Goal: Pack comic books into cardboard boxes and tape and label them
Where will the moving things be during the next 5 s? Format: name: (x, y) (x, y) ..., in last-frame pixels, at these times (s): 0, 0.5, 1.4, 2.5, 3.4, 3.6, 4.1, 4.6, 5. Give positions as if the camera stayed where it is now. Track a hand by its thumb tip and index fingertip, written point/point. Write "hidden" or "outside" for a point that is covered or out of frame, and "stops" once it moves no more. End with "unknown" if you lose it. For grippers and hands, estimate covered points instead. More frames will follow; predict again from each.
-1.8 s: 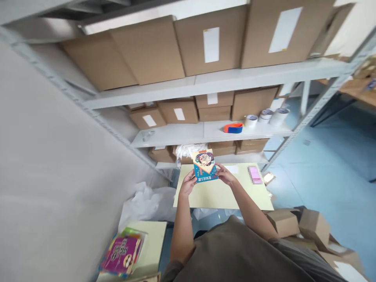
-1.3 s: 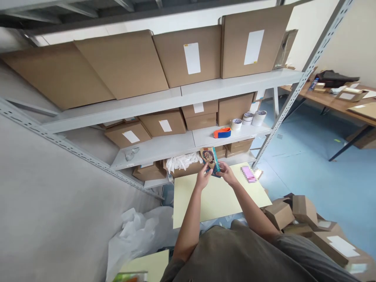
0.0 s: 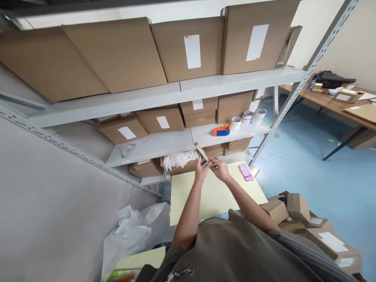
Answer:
blue comic book: (203, 154) (204, 155) (202, 184) (179, 184) stops
orange and blue tape dispenser: (221, 132) (221, 132) (221, 132) (221, 132) (221, 130) (221, 130) (222, 142) (232, 168) (239, 186)
left hand: (213, 163)/(203, 152) (198, 161)/(194, 152) (200, 186)/(195, 183) (176, 187)/(173, 180) (214, 154)/(211, 146) (213, 155)/(209, 147) (206, 159)/(204, 152) (203, 180)/(201, 173) (200, 191)/(197, 184)
right hand: (209, 167)/(208, 158) (214, 161)/(212, 152) (207, 183)/(210, 182) (190, 181)/(191, 177) (226, 135)/(224, 128) (225, 132)/(222, 128) (227, 146)/(225, 143) unknown

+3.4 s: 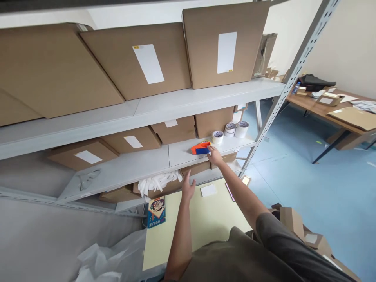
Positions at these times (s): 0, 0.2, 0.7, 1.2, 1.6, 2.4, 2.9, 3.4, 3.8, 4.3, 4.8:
orange and blue tape dispenser: (201, 149) (202, 148) (203, 163) (217, 192) (226, 211) (229, 213) stops
white foam wrapping sheet: (112, 259) (112, 259) (112, 259) (112, 259) (112, 259) (117, 279) (115, 275) (111, 279) outside (50, 271) (90, 249)
left hand: (194, 179)/(190, 169) (192, 181)/(188, 171) (183, 188)/(181, 179) (180, 213)/(180, 203) (177, 228)/(174, 218) outside outside outside outside outside outside
right hand: (208, 155)/(205, 147) (206, 151)/(203, 146) (208, 169)/(206, 165) unknown

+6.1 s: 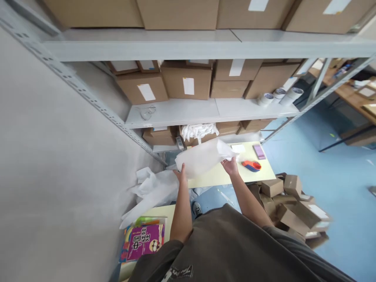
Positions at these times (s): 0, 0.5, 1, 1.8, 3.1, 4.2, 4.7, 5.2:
blue comic book: (196, 156) (196, 156) (196, 156) (196, 156) (196, 156) (188, 153) (182, 158) (201, 170)
white foam wrapping sheet: (203, 157) (210, 174) (220, 174) (219, 171) (224, 173) (228, 172) stops
long white foam strip: (147, 202) (147, 202) (147, 202) (147, 202) (144, 194) (141, 192) stops
right hand: (234, 152)/(225, 151) (243, 174)/(239, 174) (255, 174)/(257, 173) (246, 168)/(244, 163) (223, 175)/(224, 168) (197, 165)/(195, 159) (204, 163)/(207, 158) (208, 172)/(210, 169)

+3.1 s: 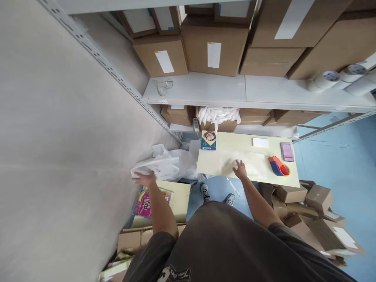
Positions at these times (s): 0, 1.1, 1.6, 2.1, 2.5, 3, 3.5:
blue comic book: (209, 140) (203, 139) (195, 143) (212, 159) (212, 158) (214, 158) (230, 160)
left hand: (160, 167)/(146, 165) (198, 143)/(198, 143) (190, 150)/(189, 151) (205, 165)/(201, 162) (205, 163)/(205, 163) (208, 163)/(206, 163) (240, 174)/(237, 168)
right hand: (233, 168)/(236, 161) (207, 151)/(207, 144) (216, 151)/(220, 146) (218, 161)/(221, 159) (215, 169)/(215, 161) (216, 168)/(215, 161) (244, 168)/(242, 165)

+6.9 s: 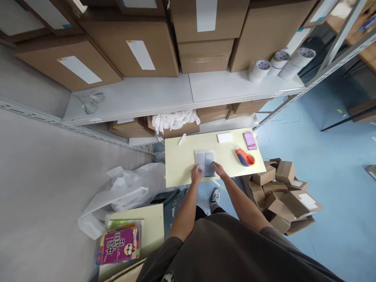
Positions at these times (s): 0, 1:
right hand: (210, 165)/(209, 163) (178, 156)/(180, 152)

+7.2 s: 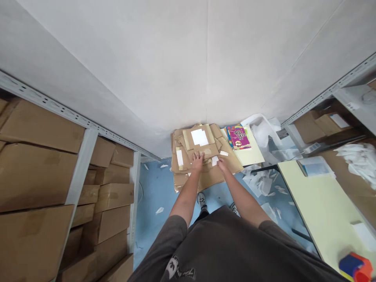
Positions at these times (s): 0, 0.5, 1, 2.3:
flattened cardboard box with white label: hidden hidden (211, 160) (238, 165)
left hand: (203, 165)/(203, 153) (200, 164)/(200, 154) (198, 159)/(196, 151) (201, 164)/(196, 156)

